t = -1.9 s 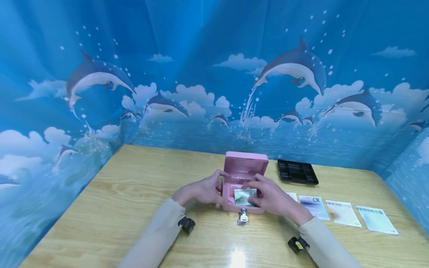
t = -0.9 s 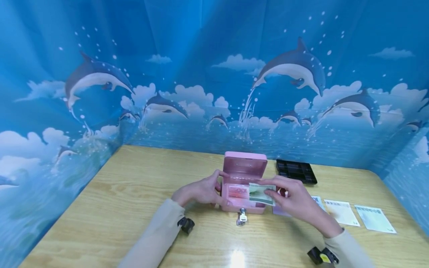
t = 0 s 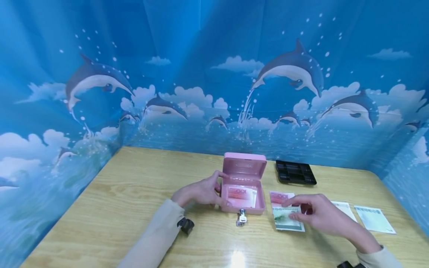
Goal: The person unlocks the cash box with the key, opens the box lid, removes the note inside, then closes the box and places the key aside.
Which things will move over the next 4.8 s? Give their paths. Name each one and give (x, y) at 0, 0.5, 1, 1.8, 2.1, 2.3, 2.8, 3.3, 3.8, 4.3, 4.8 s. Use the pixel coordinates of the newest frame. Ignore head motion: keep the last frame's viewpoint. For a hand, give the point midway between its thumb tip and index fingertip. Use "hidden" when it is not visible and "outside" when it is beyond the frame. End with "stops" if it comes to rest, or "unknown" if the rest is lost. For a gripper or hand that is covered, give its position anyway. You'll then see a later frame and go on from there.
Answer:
green banknote: (288, 219) (292, 230) stops
right hand: (284, 212) (287, 225) (285, 228) (286, 222) (279, 211) (270, 205) (254, 193) (246, 195) stops

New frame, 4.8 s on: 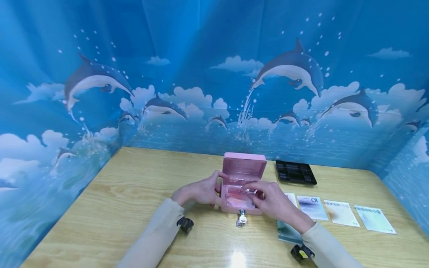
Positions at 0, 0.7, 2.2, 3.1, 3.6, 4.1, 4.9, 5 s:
pink 100 banknote: (241, 197) (243, 196) (260, 195) (281, 206) (292, 211) (304, 218) (325, 238) (325, 240)
right hand: (244, 195) (247, 187) (267, 185) (286, 195) (297, 200) (307, 204) (326, 225) (325, 227)

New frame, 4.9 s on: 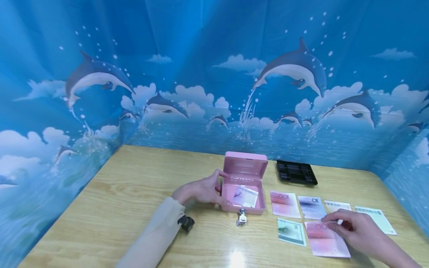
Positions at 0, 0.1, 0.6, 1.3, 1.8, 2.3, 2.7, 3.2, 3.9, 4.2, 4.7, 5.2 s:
purple banknote: (245, 197) (245, 197) (245, 197) (245, 197) (245, 197) (245, 197) (245, 197) (244, 196) (245, 196) (243, 197) (246, 198) (254, 195)
right hand: (326, 225) (326, 227) (323, 228) (298, 213) (271, 205) (255, 196) (248, 195) (246, 197) (246, 194) (245, 196) (245, 195) (254, 188)

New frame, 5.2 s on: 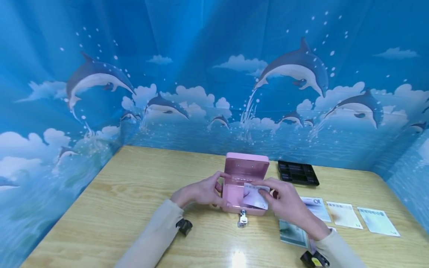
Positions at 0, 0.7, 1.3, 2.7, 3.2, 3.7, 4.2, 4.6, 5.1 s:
purple banknote: (255, 197) (296, 204) (337, 220) (370, 252) (371, 253) (363, 250) stops
right hand: (255, 189) (294, 193) (334, 207) (359, 241) (361, 239) (353, 215) (338, 201) (325, 190) (313, 180)

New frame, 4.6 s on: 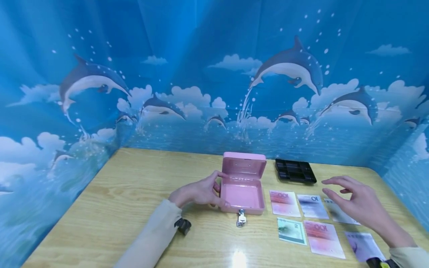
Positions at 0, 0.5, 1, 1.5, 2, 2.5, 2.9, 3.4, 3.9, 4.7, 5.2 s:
black coin tray: (296, 170) (296, 170) (296, 170) (296, 170) (295, 170) (296, 171) (297, 174) (297, 182) (295, 190) (279, 190) (265, 189)
right hand: (323, 187) (310, 178) (303, 174) (295, 172) (295, 173) (296, 174) (297, 176) (297, 185) (294, 194) (280, 195) (265, 194)

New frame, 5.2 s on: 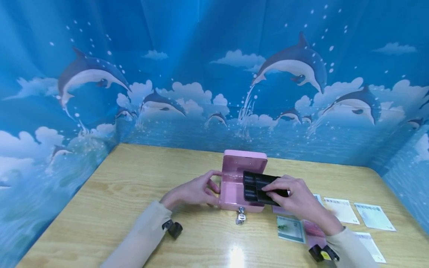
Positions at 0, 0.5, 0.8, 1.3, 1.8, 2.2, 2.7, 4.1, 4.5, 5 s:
black coin tray: (265, 188) (256, 189) (250, 190) (243, 190) (243, 191) (244, 195) stops
pink cash box with hinged lid: (243, 182) (243, 182) (243, 182) (243, 182) (243, 182) (243, 182) (243, 182) (243, 188) stops
left hand: (222, 189) (221, 189) (222, 189) (221, 189) (221, 188) (219, 169) (225, 152) (229, 171) (228, 178) (226, 190)
right hand: (265, 193) (255, 193) (249, 194) (242, 195) (241, 195) (254, 175) (263, 156) (262, 174) (262, 182) (261, 192)

